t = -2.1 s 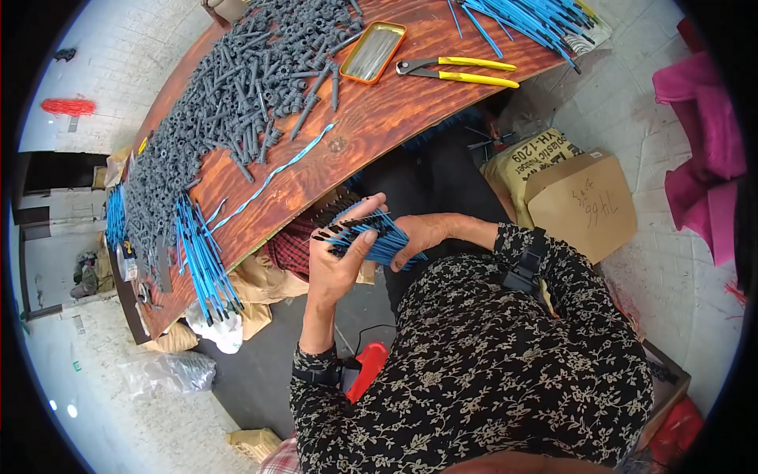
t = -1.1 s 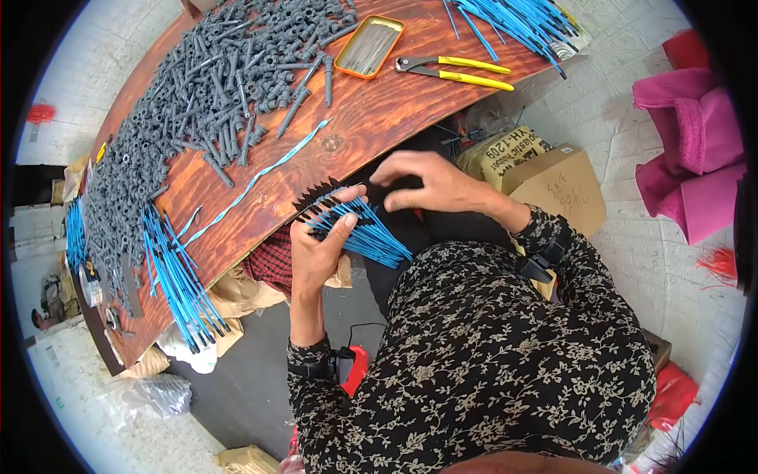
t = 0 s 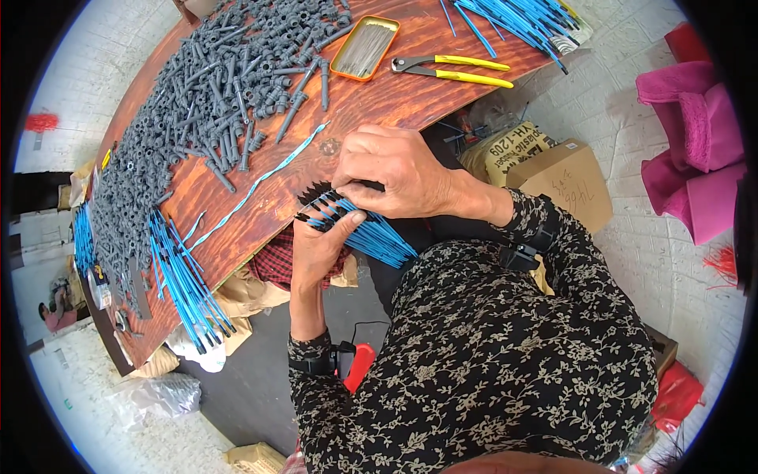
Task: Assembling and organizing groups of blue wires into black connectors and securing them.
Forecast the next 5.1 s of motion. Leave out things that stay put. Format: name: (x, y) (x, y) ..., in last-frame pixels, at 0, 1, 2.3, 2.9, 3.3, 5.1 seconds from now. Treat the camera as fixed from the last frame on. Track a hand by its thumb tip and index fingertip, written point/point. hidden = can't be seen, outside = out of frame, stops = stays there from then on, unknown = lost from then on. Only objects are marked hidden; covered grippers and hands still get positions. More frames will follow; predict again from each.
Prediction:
bundle of blue ribs with black ends: (370, 235) (377, 242) (375, 252) (372, 249) (375, 252) (378, 253)
thin metal wire: hidden (351, 205) (345, 226) (341, 221) (343, 226) (346, 228)
left hand: (361, 215)/(355, 204) (378, 226)/(376, 208) (373, 246)/(372, 220) (373, 243)/(369, 216) (376, 247)/(372, 221) (377, 247)/(375, 220)
right hand: (350, 187)/(355, 180) (367, 186)/(334, 184) (344, 65)/(345, 60) (383, 196)/(353, 197) (385, 201)/(352, 206) (392, 198)/(366, 204)

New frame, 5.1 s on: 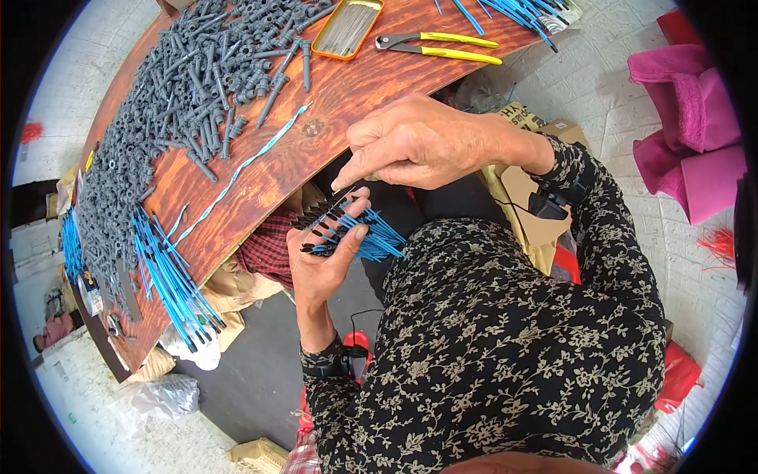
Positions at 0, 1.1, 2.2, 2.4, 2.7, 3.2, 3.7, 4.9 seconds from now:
bundle of blue ribs with black ends: (367, 235) (367, 230) (371, 235) (373, 235) (372, 237) (376, 239) (355, 238) (382, 287)
thin metal wire: (332, 209) (331, 202) (322, 212) (321, 212) (319, 213) (316, 213) (314, 213) (341, 353)
left hand: (366, 228)/(363, 201) (366, 223)/(359, 194) (366, 221)/(358, 226) (368, 222)/(360, 227) (369, 223)/(360, 227) (373, 223)/(367, 221) (359, 236)/(354, 222) (394, 353)/(404, 322)
right hand: (380, 175)/(352, 182) (363, 174)/(336, 173) (347, 209)/(321, 191) (349, 214)/(324, 192) (344, 217)/(319, 195) (338, 226)/(313, 201) (362, 209)/(345, 187) (390, 247)/(373, 265)

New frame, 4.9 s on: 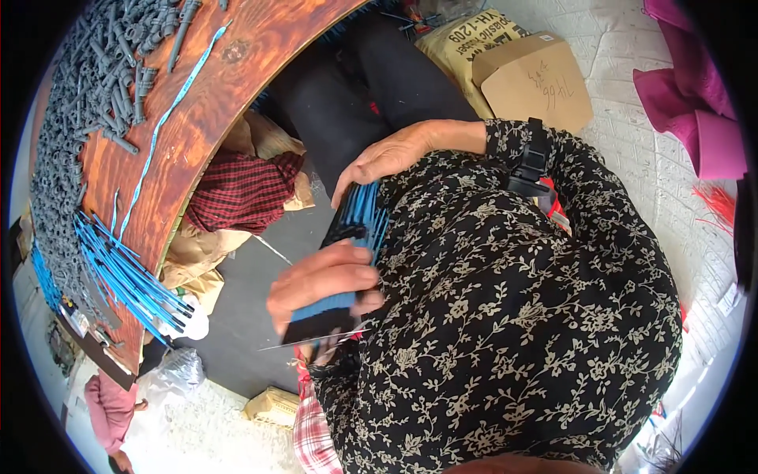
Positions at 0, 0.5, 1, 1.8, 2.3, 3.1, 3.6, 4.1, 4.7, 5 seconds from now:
bundle of blue ribs with black ends: (353, 237) (313, 242) (311, 241) (319, 174) (391, 211) (391, 234) (395, 216) (393, 228) (395, 225) (401, 226)
thin metal wire: (317, 339) (319, 422) (352, 443) (326, 267) (407, 302) (411, 314) (425, 291) (423, 303) (431, 301) (435, 304)
left hand: (381, 324)/(388, 289) (383, 337)/(380, 318) (414, 337)/(415, 329) (380, 233)/(369, 200) (419, 276)/(446, 261) (328, 149)/(357, 143) (350, 152)/(372, 137) (351, 147)/(373, 132) (356, 149)/(373, 135) (360, 146)/(375, 132)
right hand: (356, 184)/(339, 204) (358, 216)/(286, 171) (390, 153)/(259, 157) (302, 129)/(311, 164) (349, 198)/(349, 218) (349, 209)/(347, 216) (357, 208)/(363, 223) outside unknown

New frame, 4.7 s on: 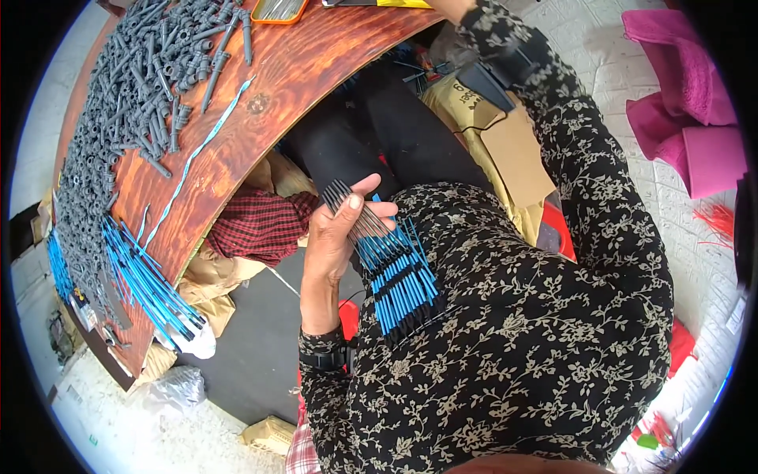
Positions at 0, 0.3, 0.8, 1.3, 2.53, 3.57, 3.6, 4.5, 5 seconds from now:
bundle of blue ribs with black ends: (388, 261) (393, 262) (400, 262) stops
thin metal wire: (417, 329) (420, 332) (427, 330) (426, 328) (427, 327) (428, 331) (428, 331) (431, 331) (434, 330)
thin metal wire: hidden (340, 156) (333, 176) (332, 157) (358, 170) hidden hidden (358, 169) (360, 171)
left hand: (355, 194)/(373, 181) (359, 191)/(375, 179) (362, 189)/(381, 182) (367, 191)/(386, 184) (364, 189)/(386, 177) stops
right hand: outside (359, 158)/(359, 157) (355, 179)/(352, 173) (355, 163)/(351, 160) (384, 164)/(360, 165) (377, 170)/(362, 164) (377, 171)/(362, 164) (375, 172)/(357, 168) (378, 168)/(364, 166)

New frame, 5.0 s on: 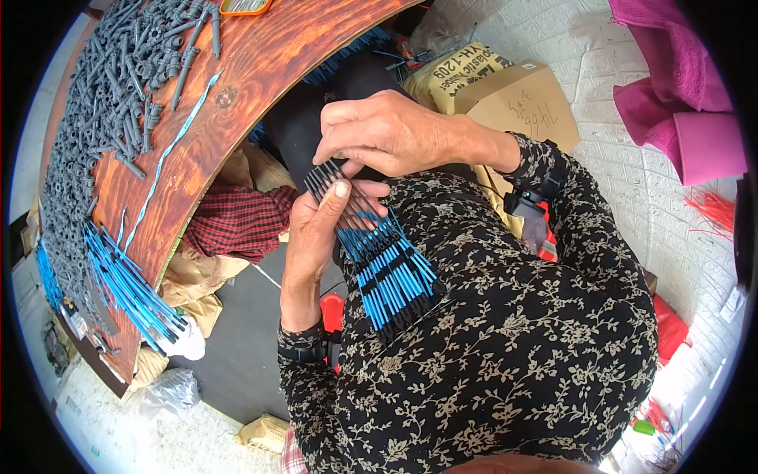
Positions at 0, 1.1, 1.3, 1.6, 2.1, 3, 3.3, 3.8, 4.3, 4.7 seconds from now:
thin metal wire: (329, 161) (323, 167) (324, 169) (323, 169) (316, 173) (316, 179) (316, 180) (304, 190) (309, 177) (307, 179)
left hand: (339, 178)/(363, 162) (337, 182)/(363, 164) (333, 179)/(362, 161) (330, 180)/(363, 164) (317, 174)/(369, 177) (325, 177)/(366, 181) (327, 181)/(361, 184) (337, 185)/(365, 183) (352, 194)/(365, 192) (356, 200)/(370, 200)
right hand: (348, 158)/(333, 157) (344, 161)/(322, 165) (346, 155)/(320, 163) (342, 156)/(320, 162) (332, 166)/(317, 168) (327, 172)/(319, 172) (328, 174)/(320, 171) (320, 186)/(315, 177) (338, 157)/(338, 152) (324, 160)/(330, 155)

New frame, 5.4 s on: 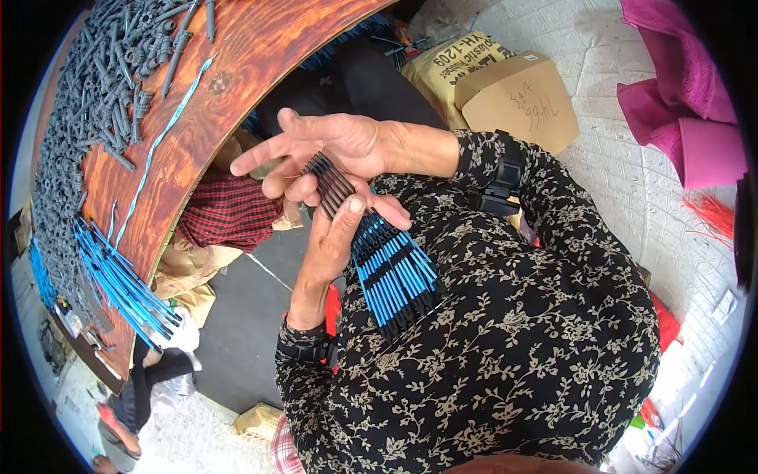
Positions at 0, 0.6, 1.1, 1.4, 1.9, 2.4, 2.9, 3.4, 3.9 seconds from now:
bundle of blue ribs with black ends: (381, 249) (371, 246) (354, 254) (338, 236) (312, 175) (322, 170) (325, 173) (327, 187) (331, 206)
thin metal wire: (415, 322) (398, 325) (362, 307) (324, 295) (261, 215) (248, 147) (252, 143) (256, 148) (249, 189)
thin metal wire: (310, 164) (300, 154) (280, 143) (268, 140) hidden hidden hidden hidden hidden
left hand: (354, 194)/(370, 199) (342, 183)/(360, 192) (311, 166)/(331, 176) (299, 154)/(317, 167) (288, 134)/(303, 129) (276, 139)/(289, 123) (277, 154)/(293, 139) (251, 181)/(237, 126) (301, 196)/(301, 147)
right hand: (276, 110)/(245, 182) (391, 148)/(365, 136) (384, 256)/(340, 264) (352, 252)/(308, 256) (308, 212)/(300, 181) (300, 183)/(304, 175) (300, 163)/(288, 175) (284, 187)/(273, 193) (289, 242)/(259, 223)

